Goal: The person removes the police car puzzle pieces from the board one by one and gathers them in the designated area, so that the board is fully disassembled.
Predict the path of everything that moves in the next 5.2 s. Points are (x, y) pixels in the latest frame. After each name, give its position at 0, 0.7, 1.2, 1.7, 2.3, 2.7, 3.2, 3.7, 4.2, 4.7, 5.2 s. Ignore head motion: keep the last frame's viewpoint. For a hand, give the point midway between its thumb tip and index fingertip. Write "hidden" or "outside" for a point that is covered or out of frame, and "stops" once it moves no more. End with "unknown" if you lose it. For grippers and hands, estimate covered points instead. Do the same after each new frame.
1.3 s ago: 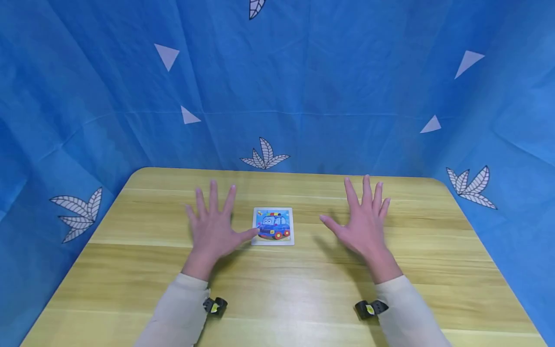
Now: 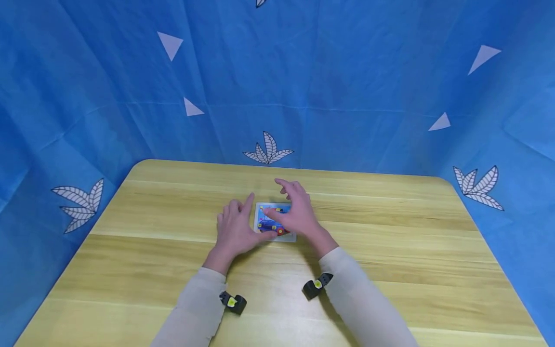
right hand: (271, 194) (262, 211) (261, 213) (262, 214) (263, 214) (263, 215) (263, 213) (263, 213) (264, 213) (269, 209) (270, 210)

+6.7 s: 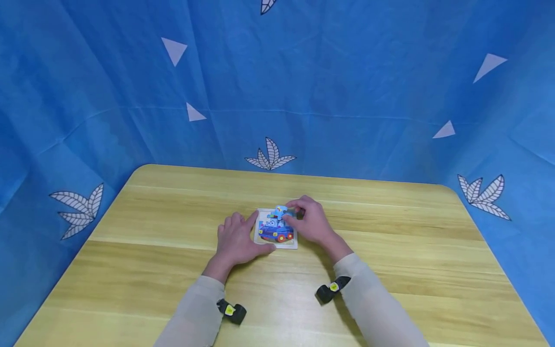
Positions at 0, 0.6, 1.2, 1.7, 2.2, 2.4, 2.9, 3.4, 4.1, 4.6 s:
light blue corner puzzle piece: (280, 211) (300, 212) (307, 212) stops
right hand: (286, 211) (305, 211) (312, 212) (314, 212) (314, 211) (313, 212) (312, 211) (300, 214) (276, 216) (272, 215)

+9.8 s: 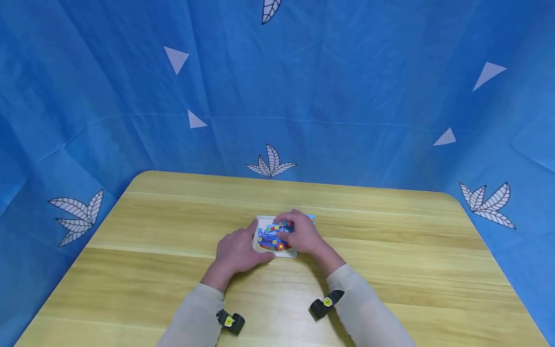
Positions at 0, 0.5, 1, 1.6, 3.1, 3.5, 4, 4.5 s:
puzzle piece with siren lights: (277, 227) (278, 228) (280, 230) (295, 235) (330, 226) (329, 222) stops
right hand: (277, 228) (277, 229) (282, 230) (296, 234) (333, 225) (332, 221) stops

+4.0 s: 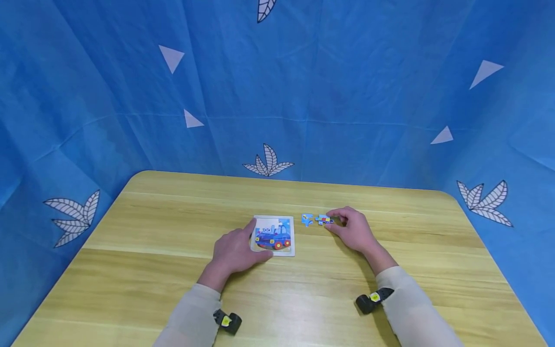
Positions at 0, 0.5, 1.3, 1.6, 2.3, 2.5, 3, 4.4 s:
right hand: (327, 220) (326, 220) (321, 226) (314, 227) (291, 225) (288, 223) (288, 225) (287, 228)

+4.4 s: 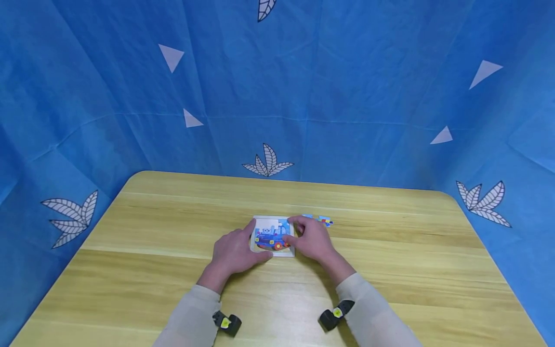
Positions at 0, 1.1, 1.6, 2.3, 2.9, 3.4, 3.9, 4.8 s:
light blue corner puzzle piece: (285, 225) (286, 223) (287, 224) (289, 224) (289, 223) (293, 227) (302, 232) (326, 237)
right hand: (286, 228) (290, 228) (290, 225) (292, 227) (292, 225) (297, 229) (306, 232) (330, 237)

